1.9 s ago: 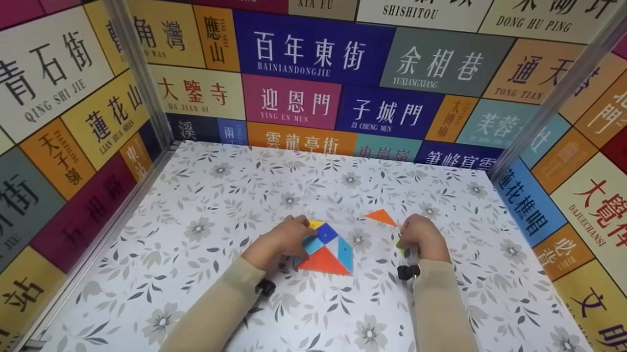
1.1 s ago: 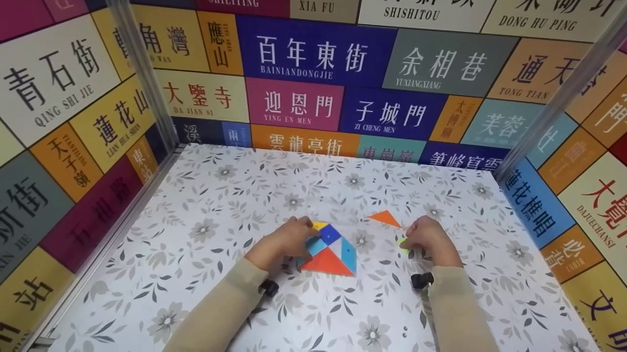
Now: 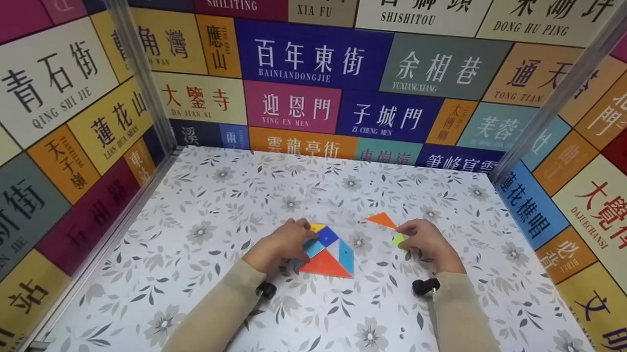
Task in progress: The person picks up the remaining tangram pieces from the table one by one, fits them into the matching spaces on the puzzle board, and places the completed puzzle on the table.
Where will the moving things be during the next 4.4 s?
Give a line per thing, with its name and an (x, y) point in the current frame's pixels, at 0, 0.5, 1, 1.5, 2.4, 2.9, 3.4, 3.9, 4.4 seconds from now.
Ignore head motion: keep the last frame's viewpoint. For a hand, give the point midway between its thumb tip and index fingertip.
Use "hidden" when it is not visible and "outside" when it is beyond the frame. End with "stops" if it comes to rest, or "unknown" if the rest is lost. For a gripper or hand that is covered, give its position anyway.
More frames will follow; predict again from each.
small green triangle piece: (399, 240) (399, 238) (400, 237) (400, 241) (381, 236) (376, 235) (363, 231) (348, 237) (340, 235)
right hand: (403, 234) (404, 234) (407, 231) (409, 227) (391, 222) (387, 222) (376, 219) (361, 224) (354, 223)

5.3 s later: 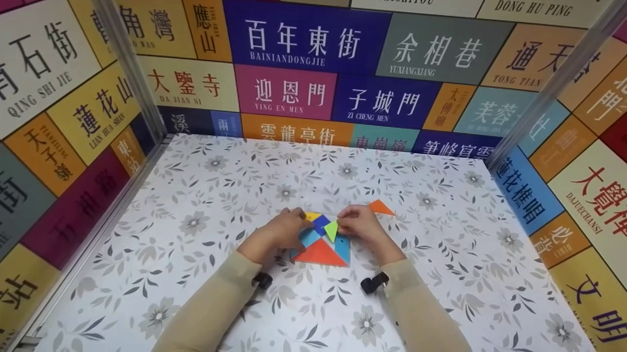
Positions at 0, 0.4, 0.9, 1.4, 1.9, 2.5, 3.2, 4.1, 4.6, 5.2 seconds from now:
left hand: (316, 235) (316, 235) (316, 234) (316, 234) (316, 234) (316, 234) (316, 235) (316, 234) (318, 236) (340, 245)
right hand: (343, 215) (342, 215) (339, 216) (338, 219) (338, 219) (340, 221) (341, 222) (337, 228) (338, 226) (346, 212)

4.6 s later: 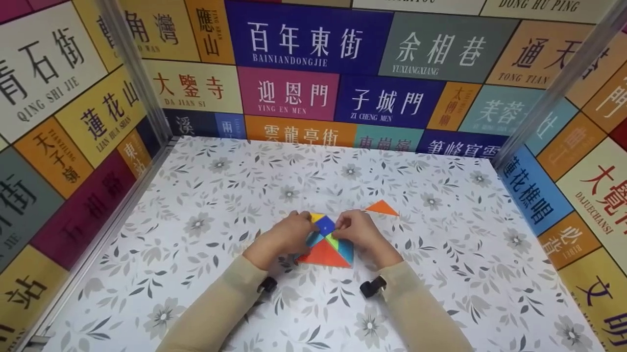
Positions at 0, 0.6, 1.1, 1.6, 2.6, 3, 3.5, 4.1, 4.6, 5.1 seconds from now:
left hand: (321, 237) (343, 246) (343, 249) stops
right hand: (341, 227) (350, 213) (358, 205) (370, 199) (397, 188) (397, 191) (396, 193) (390, 193) (385, 198) (385, 200)

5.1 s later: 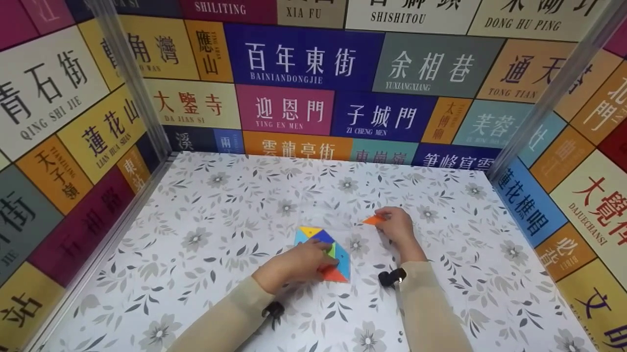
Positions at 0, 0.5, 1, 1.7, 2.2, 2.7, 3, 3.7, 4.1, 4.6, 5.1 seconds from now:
orange triangle piece: (374, 221) (374, 221) (373, 223) (376, 227) (378, 229) (381, 231) (381, 231) (374, 229) (369, 228) (359, 225) (351, 227)
right hand: (382, 213) (379, 213) (379, 217) (383, 221) (384, 222) (387, 223) (387, 223) (383, 217) (378, 215) (368, 213) (360, 215)

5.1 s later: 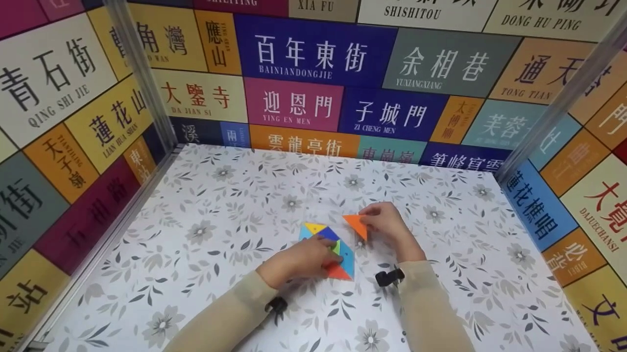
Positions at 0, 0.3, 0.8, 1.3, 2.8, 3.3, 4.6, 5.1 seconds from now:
orange triangle piece: (358, 225) (352, 227) (346, 229) stops
right hand: (366, 213) (361, 214) (354, 217) (352, 218) (353, 223) stops

